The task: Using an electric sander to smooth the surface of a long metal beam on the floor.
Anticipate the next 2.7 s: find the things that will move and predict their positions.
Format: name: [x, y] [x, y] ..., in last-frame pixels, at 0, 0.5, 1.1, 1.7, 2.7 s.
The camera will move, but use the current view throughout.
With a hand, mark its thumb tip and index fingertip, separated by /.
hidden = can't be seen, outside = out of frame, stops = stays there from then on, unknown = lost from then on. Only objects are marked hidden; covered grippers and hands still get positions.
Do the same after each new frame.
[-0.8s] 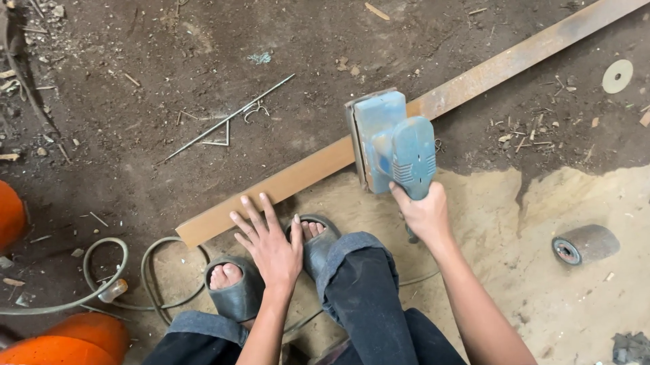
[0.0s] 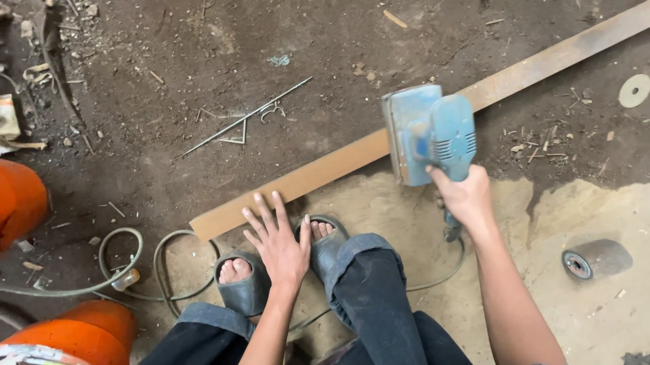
blue electric sander: [432, 140] [441, 125] [421, 116] [428, 173] [399, 137]
right hand: [430, 171]/[435, 186] [428, 160]/[430, 175] [413, 152]/[413, 169] [421, 203]/[424, 221] [397, 155]/[405, 170]

